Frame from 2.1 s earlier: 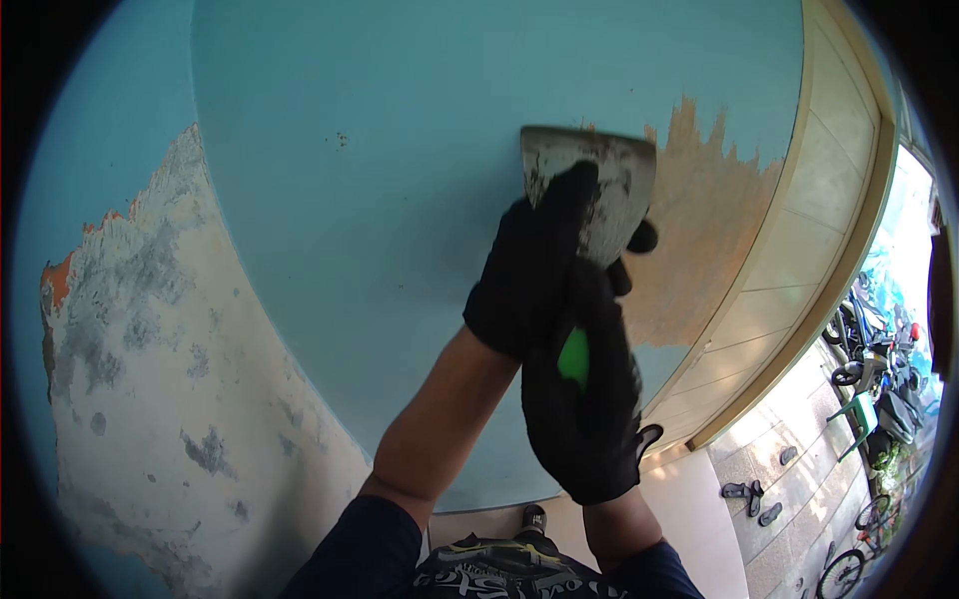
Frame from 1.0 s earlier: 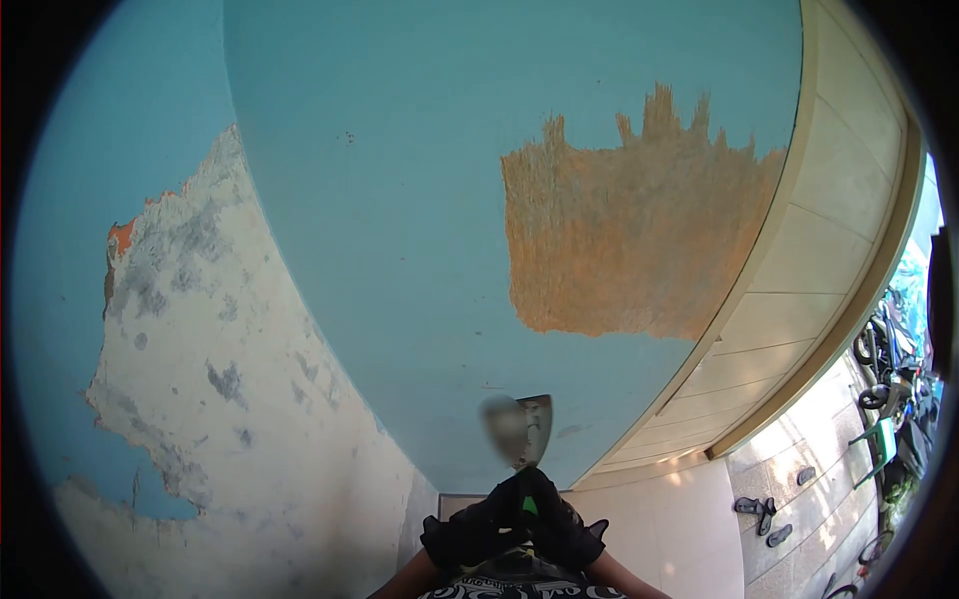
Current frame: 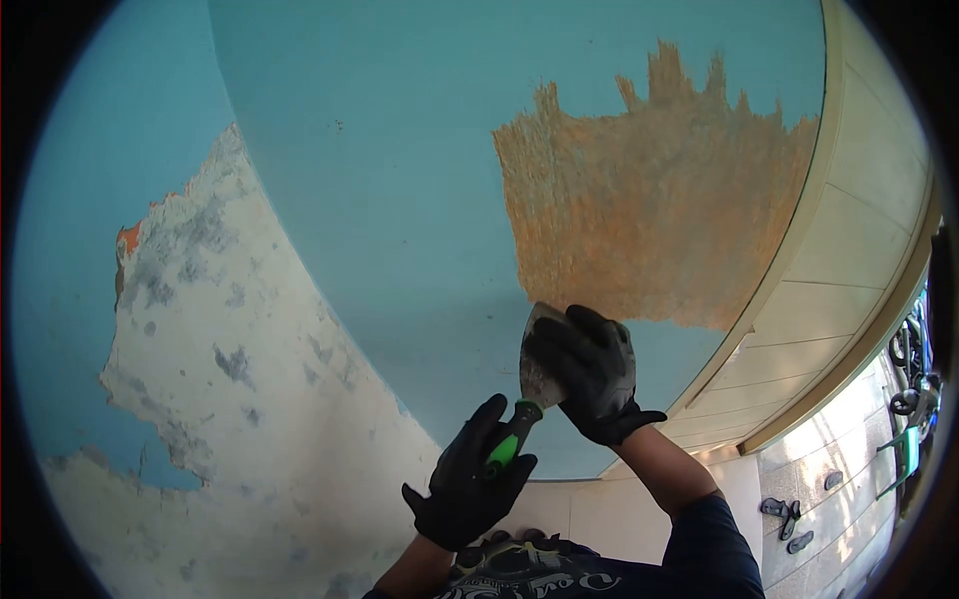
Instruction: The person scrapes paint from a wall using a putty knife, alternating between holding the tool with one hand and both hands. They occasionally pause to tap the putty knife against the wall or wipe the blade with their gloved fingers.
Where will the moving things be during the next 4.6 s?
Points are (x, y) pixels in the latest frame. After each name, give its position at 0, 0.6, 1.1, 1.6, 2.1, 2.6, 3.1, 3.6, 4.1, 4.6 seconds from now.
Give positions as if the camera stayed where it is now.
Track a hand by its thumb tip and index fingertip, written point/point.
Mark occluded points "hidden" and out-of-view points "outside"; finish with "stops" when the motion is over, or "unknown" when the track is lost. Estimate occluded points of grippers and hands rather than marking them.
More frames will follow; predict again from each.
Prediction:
green-handled putty knife: (536, 392) (512, 357) (516, 327) (519, 359) (516, 342) (528, 350) (518, 342) (520, 346) (521, 353) (502, 255)
left hand: (528, 458)/(508, 410) (503, 421)/(477, 384) (499, 401)/(473, 367) (506, 429)/(482, 394) (500, 403)/(479, 373) (515, 420)/(491, 386) (500, 413)/(479, 376) (506, 419)/(482, 382) (510, 414)/(502, 390) (496, 342)/(465, 315)
right hand: (546, 375)/(535, 347) (517, 346)/(510, 309) (521, 309)/(509, 270) (527, 350)/(512, 313) (524, 325)/(511, 291) (535, 334)/(526, 301) (522, 323)/(510, 287) (528, 337)/(517, 300) (521, 330)/(512, 294) (511, 236)/(495, 202)

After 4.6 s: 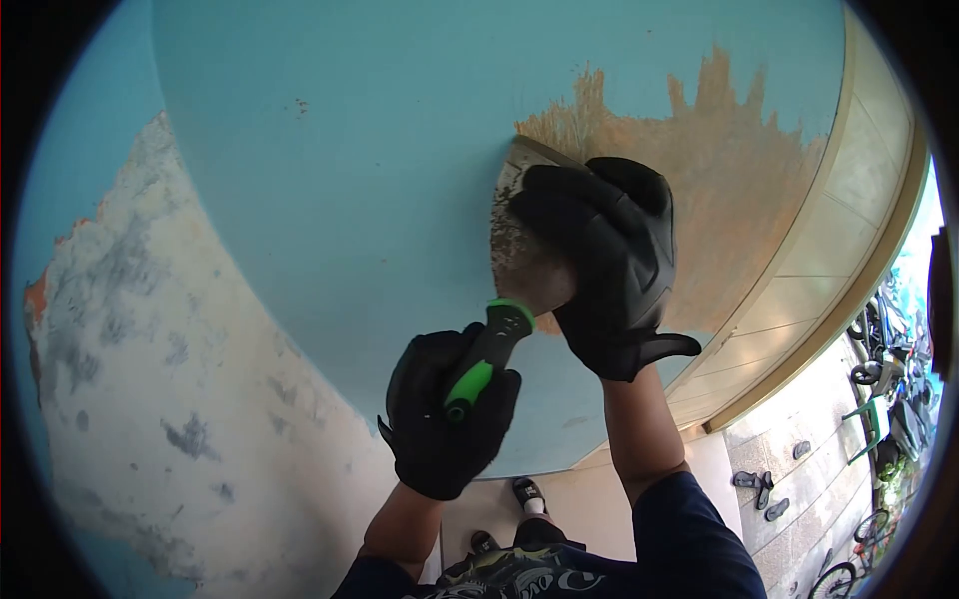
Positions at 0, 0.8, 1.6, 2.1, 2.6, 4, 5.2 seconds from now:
green-handled putty knife: (521, 282) (528, 372) (531, 363) (526, 367) (511, 314) (527, 364) (519, 335)
left hand: (512, 383)/(473, 354) (511, 451)/(488, 420) (513, 442)/(494, 416) (500, 441)/(491, 420) (499, 396)/(472, 368) (508, 439)/(494, 421) (497, 427)/(482, 417)
right hand: (535, 259)/(522, 218) (537, 353)/(524, 319) (539, 333)/(533, 306) (535, 346)/(528, 312) (523, 280)/(523, 250) (534, 339)/(527, 300) (531, 323)/(525, 285)

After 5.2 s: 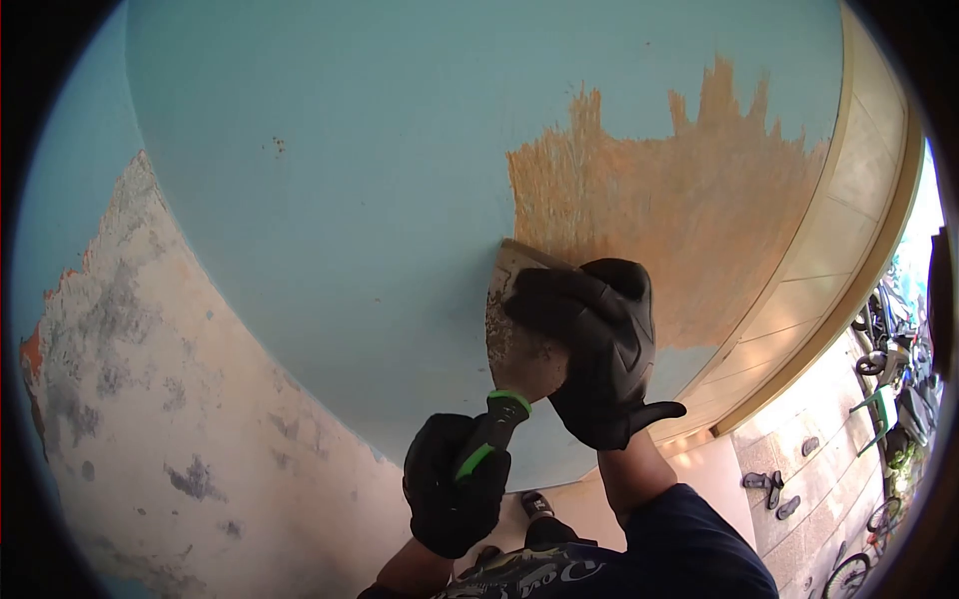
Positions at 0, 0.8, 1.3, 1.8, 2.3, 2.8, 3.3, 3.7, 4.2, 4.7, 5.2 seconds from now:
green-handled putty knife: (520, 371) (522, 375) (518, 373) (515, 374) (515, 367) (518, 369) (517, 360) (523, 358) (527, 360) stops
left hand: (500, 462)/(485, 453) (499, 451)/(481, 438) (491, 449)/(471, 438) (489, 455)/(469, 438) (487, 455)/(470, 444) (485, 456)/(469, 443) (482, 451)/(468, 439) (496, 445)/(473, 426) (497, 445)/(477, 432) (500, 442)/(485, 436) (510, 441)/(493, 433)
right hand: (532, 360)/(524, 323) (528, 344)/(525, 310) (526, 350)/(525, 307) (524, 338)/(524, 296) (527, 338)/(528, 296) (523, 349)/(524, 308) (521, 336)/(523, 289) (526, 319)/(531, 271) (539, 309)/(542, 270) (540, 319)/(539, 277) (539, 302)/(535, 264)

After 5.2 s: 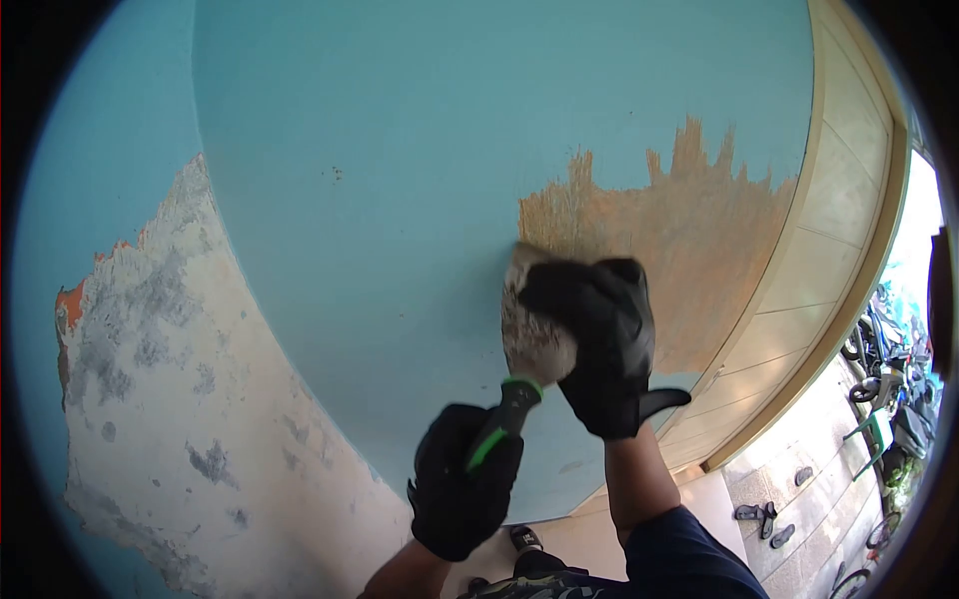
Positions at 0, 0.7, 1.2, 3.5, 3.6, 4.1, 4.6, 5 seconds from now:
green-handled putty knife: (532, 361) (548, 473) (548, 564) hidden (669, 472) (653, 478) stops
left hand: (511, 439)/(497, 432) (528, 535)/(518, 514) (537, 585)/(534, 574) unknown
right hand: (539, 318)/(538, 286) (558, 466)/(560, 439) (546, 554)/(542, 542) unknown

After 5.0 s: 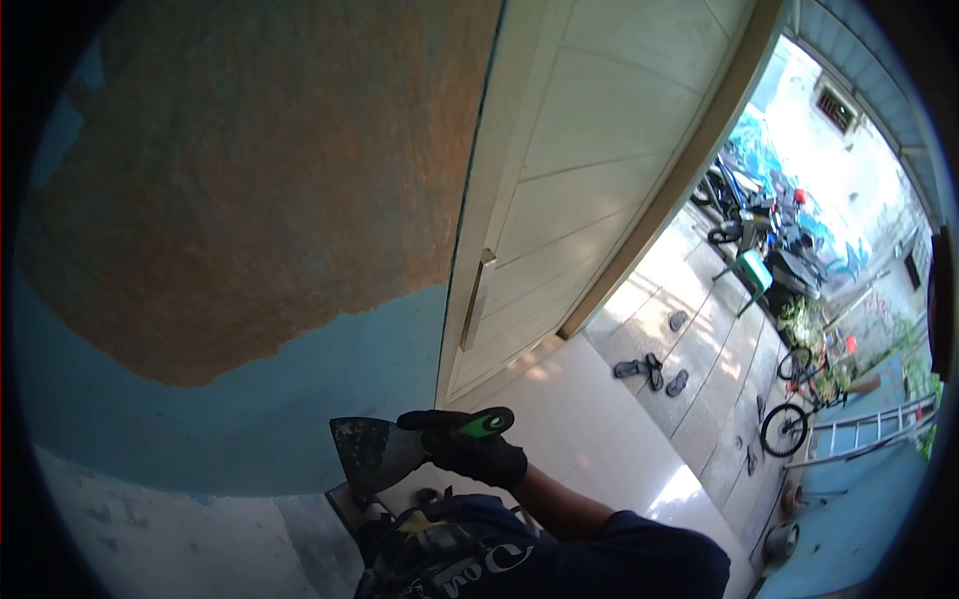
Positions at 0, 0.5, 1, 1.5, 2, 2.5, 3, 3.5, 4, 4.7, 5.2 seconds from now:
green-handled putty knife: (405, 448) (339, 466) (290, 504) (325, 524) (339, 515) (224, 525) (103, 446) (88, 449) (72, 427) (89, 444) (67, 444)
right hand: (432, 436)/(402, 419) (387, 476)/(356, 442) (356, 537)/(327, 489) (375, 575)/(333, 547) (374, 564)/(339, 542) (302, 512)/(261, 494) (101, 417)/(59, 396) (98, 418)/(52, 395) unknown

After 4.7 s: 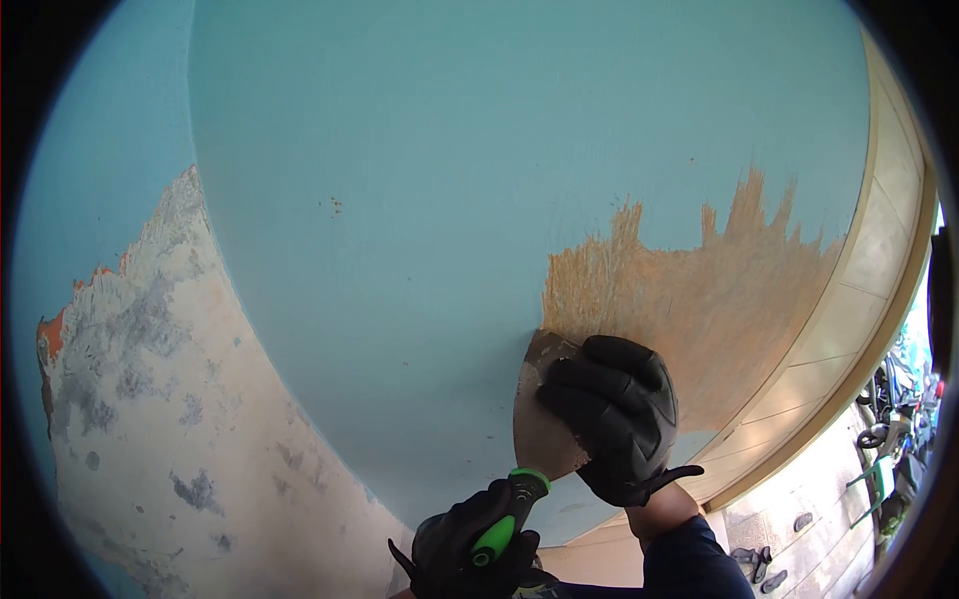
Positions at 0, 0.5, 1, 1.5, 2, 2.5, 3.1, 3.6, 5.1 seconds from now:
green-handled putty knife: (541, 451) (545, 445) (545, 451) (545, 411) (547, 451) (544, 423) (548, 451) (545, 447) (540, 449)
left hand: (528, 535)/(515, 487) (533, 531)/(502, 481) (528, 536)/(512, 491) (524, 510)/(500, 459) (533, 534)/(526, 493) (522, 521)/(502, 471) (535, 534)/(508, 488) (527, 531)/(506, 489) (512, 528)/(494, 492)
right hand: (557, 433)/(544, 395) (567, 409)/(557, 382) (566, 419)/(555, 392) (564, 381)/(559, 348) (568, 412)/(560, 393) (564, 388)/(561, 358) (571, 411)/(563, 391) stops

